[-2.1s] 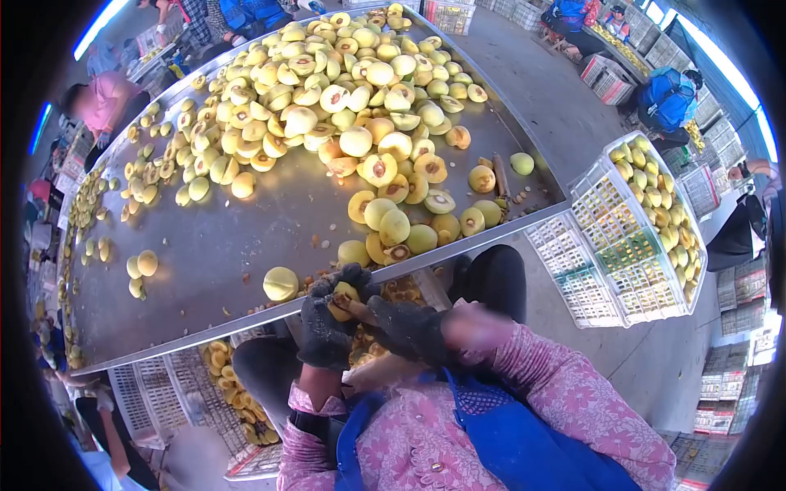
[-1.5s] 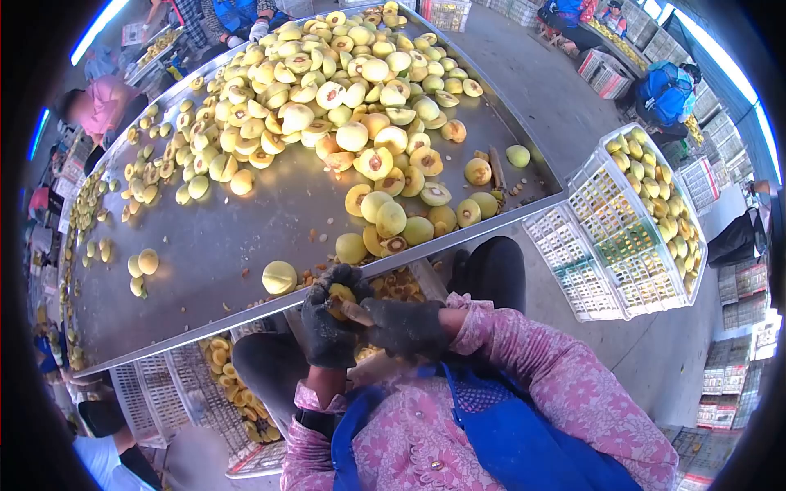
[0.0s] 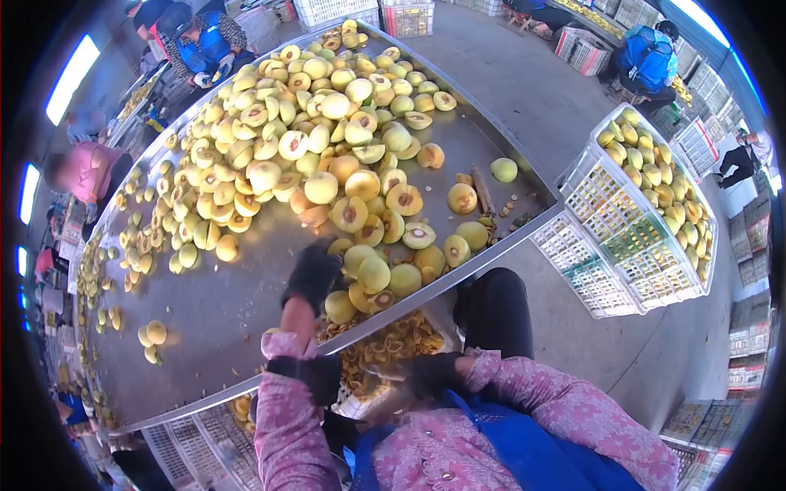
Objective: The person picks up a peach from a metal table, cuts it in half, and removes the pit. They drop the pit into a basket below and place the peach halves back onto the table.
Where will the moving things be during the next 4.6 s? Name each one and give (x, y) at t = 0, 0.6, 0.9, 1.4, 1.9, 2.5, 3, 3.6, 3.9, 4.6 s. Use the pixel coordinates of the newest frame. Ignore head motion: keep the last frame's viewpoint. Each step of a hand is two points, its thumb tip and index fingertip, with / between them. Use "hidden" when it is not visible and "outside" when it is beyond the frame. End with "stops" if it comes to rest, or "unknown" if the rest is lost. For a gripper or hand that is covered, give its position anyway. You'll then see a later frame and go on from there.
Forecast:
wooden-handled pitting knife: (388, 371) (371, 354) (363, 325) (346, 352) (369, 371) (365, 388) (367, 399) (370, 411) (382, 381) (399, 352)
yellow peach half: (339, 250) (302, 319) (327, 368) (351, 376) (337, 377) (343, 381) (319, 395) (291, 410) hidden hidden
yellow peach half: (359, 260) (359, 260) (359, 260) (359, 260) (359, 260) (359, 260) (359, 260) (359, 260) (359, 260) (337, 272)
left hand: (338, 254)/(338, 241) (277, 307)/(301, 286) (348, 355)/(323, 334) (367, 369)/(353, 350) (345, 362)/(338, 340) (322, 365)/(338, 344) (363, 374)/(361, 360) (271, 399)/(279, 375) (208, 403)/(200, 392) (340, 276)/(334, 251)
right hand: (408, 391)/(397, 379) (393, 390)/(373, 367) (380, 368)/(351, 355) (353, 378)/(340, 356) (390, 403)/(369, 381) (371, 401)/(334, 371) (374, 410)/(358, 393) (393, 427)/(387, 430) (398, 405)/(397, 397) (407, 383)/(399, 366)

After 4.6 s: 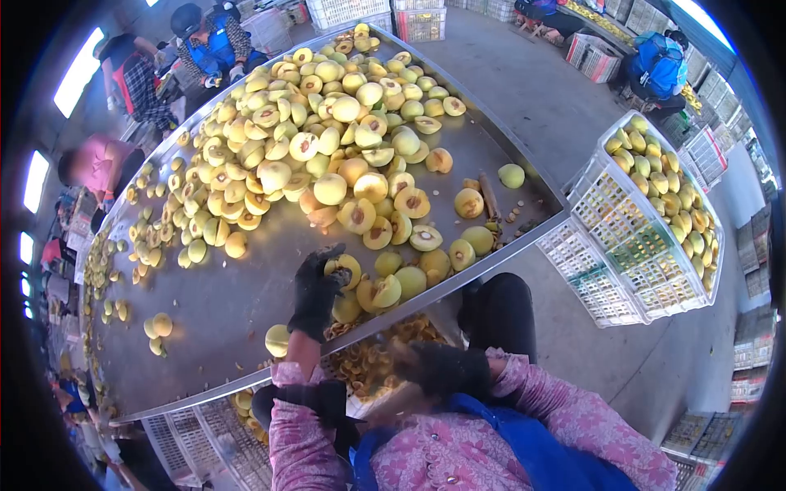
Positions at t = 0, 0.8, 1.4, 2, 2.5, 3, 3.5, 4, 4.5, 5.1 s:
wooden-handled pitting knife: (400, 352) (388, 295) (361, 353) (352, 370) (354, 375) (358, 386) stops
yellow peach half: (343, 271) (362, 328) (326, 356) (334, 367) (340, 366) (344, 368) (344, 375) (338, 377) (344, 378) (346, 376)
left hand: (346, 276)/(341, 251) (372, 355)/(355, 316) (335, 344)/(321, 319) (308, 352)/(326, 329) (347, 367)/(338, 346) (330, 359)/(339, 348) (330, 364)/(343, 355) (317, 358)/(338, 349) (324, 364)/(342, 353) (333, 366)/(345, 356)
right hand: (408, 383)/(401, 367) (388, 344)/(372, 320) (377, 392)/(361, 369) (360, 399)/(344, 366) (368, 402)/(339, 371) (361, 407)/(365, 404) (367, 420)/(361, 414) (374, 424)/(360, 414) (361, 407)/(375, 410) (361, 408)/(373, 417)

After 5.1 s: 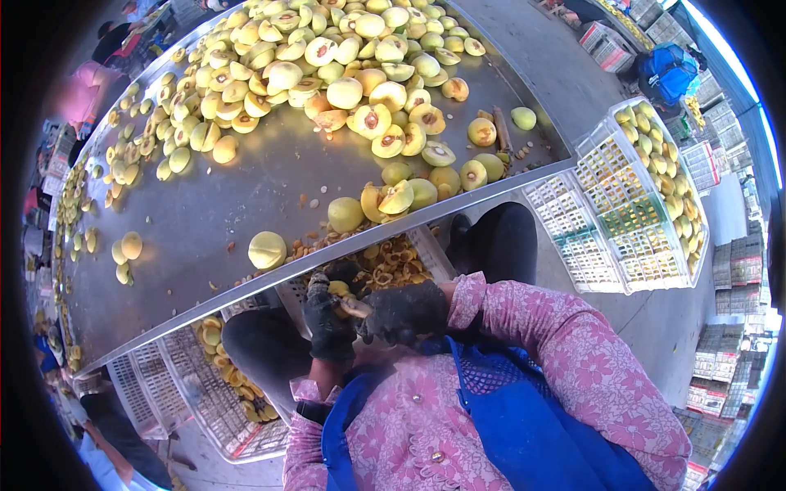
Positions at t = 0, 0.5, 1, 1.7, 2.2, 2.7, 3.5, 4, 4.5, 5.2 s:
wooden-handled pitting knife: (355, 307) (360, 312) (352, 310) (372, 313) (450, 242) (423, 197) (743, 261) (364, 231) (370, 194) (350, 266)
yellow peach half: (397, 198) (397, 198) (397, 198) (397, 198) (403, 193) (392, 231) (363, 242) (343, 249) (336, 261) (327, 262)
left hand: (325, 282)/(340, 270) (335, 283)/(348, 277) (312, 277)/(333, 264) (226, 263)/(220, 236) (405, 204)/(422, 172) (388, 221)/(398, 199) (379, 221)/(388, 200) (347, 269)/(336, 232) (315, 255)/(335, 237) (294, 241)/(331, 220)
right hand: (361, 328)/(371, 341) (356, 325)/(378, 339) (385, 342)/(370, 341) (387, 330)/(384, 325) (457, 300)/(443, 275) (417, 222)/(400, 222) (723, 237)/(724, 228) (375, 281)/(357, 251) (375, 252)/(361, 225) (379, 328)/(344, 275)

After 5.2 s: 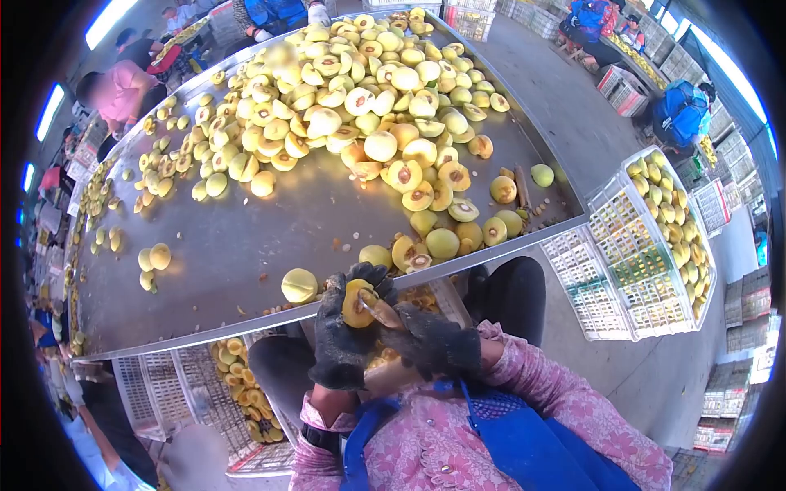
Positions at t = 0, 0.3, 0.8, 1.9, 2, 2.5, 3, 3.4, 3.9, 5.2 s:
wooden-handled pitting knife: (379, 309) (382, 314) (379, 320) (359, 305) (358, 305) (390, 262) (416, 266) (395, 304) (393, 308) (380, 329)
yellow peach half: (357, 303) (359, 304) (361, 307) (341, 290) (336, 286) (377, 293) (354, 286) (370, 295) (374, 300) (370, 306)
left hand: (330, 282)/(365, 267) (335, 282)/(362, 265) (373, 310)/(376, 288) (342, 282)/(349, 271) (328, 276)/(338, 263) (396, 296)/(391, 271) (341, 272)/(356, 254) (345, 274)/(375, 253) (359, 277)/(381, 259) (366, 294)/(375, 284)
right hand: (400, 365)/(374, 317) (382, 377)/(368, 302) (393, 354)/(359, 308) (364, 329)/(345, 302) (361, 327)/(346, 302) (394, 300)/(380, 260) (428, 312)/(407, 285) (417, 360)/(396, 320) (390, 374)/(376, 301) (387, 376)/(363, 329)

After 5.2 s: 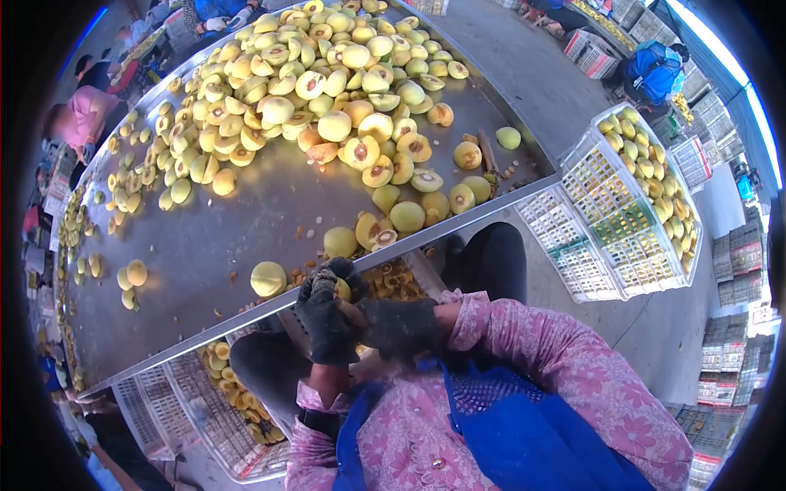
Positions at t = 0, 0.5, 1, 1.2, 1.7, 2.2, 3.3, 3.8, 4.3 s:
wooden-handled pitting knife: (351, 313) (356, 332) (374, 325) (380, 322) (393, 317) (366, 296) (367, 307) (365, 319) (362, 322)
yellow-green peach half: (340, 242) (340, 242) (340, 242) (340, 242) (312, 228) (325, 294) (346, 301) (350, 306) (347, 307)
left hand: (330, 279)/(339, 267) (317, 289)/(333, 282) (203, 327)/(193, 311) (307, 267)/(315, 233) (305, 224)/(330, 206) (310, 274)/(333, 257) (337, 281)/(355, 270) (350, 298)/(352, 282) (328, 292)/(342, 278)
right hand: (366, 361)/(334, 315) (391, 370)/(368, 362) (399, 352)/(377, 337) (397, 350)/(378, 335) (415, 343)/(401, 336) (401, 352)/(363, 305) (374, 340)/(366, 319) (364, 338)/(358, 332) (359, 332)/(370, 341)

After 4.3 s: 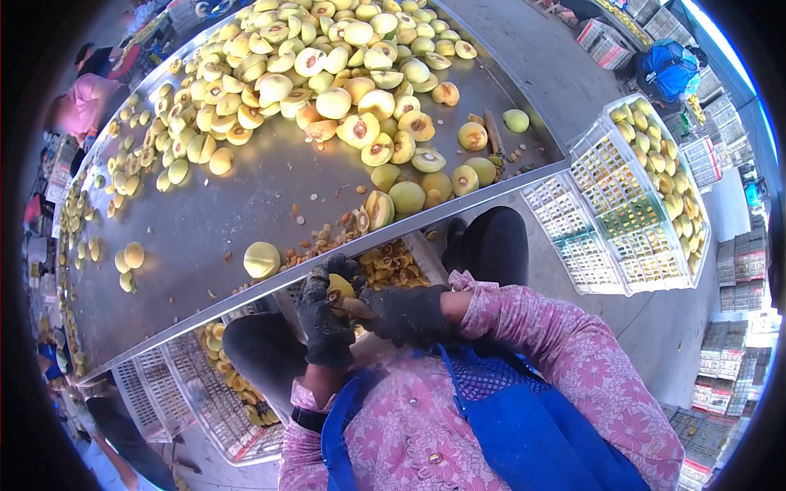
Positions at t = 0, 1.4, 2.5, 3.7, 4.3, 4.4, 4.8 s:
wooden-handled pitting knife: (355, 307) (351, 327) (404, 287) (374, 281) (365, 285) (366, 289) (361, 292)
yellow peach half: (379, 210) (379, 210) (384, 207) (330, 273) (343, 277) stops
left hand: (320, 274)/(336, 260) (305, 282)/(323, 267) (378, 220)/(387, 192) (303, 250)/(326, 234) (319, 257)/(341, 237) (321, 257)/(343, 239) (325, 258)/(350, 245)
right hand: (351, 317)/(363, 327) (365, 343)/(353, 343) (427, 325)/(411, 310) (409, 331)/(372, 302) (370, 358)/(343, 288) (367, 360)/(340, 288) (375, 353)/(339, 286)

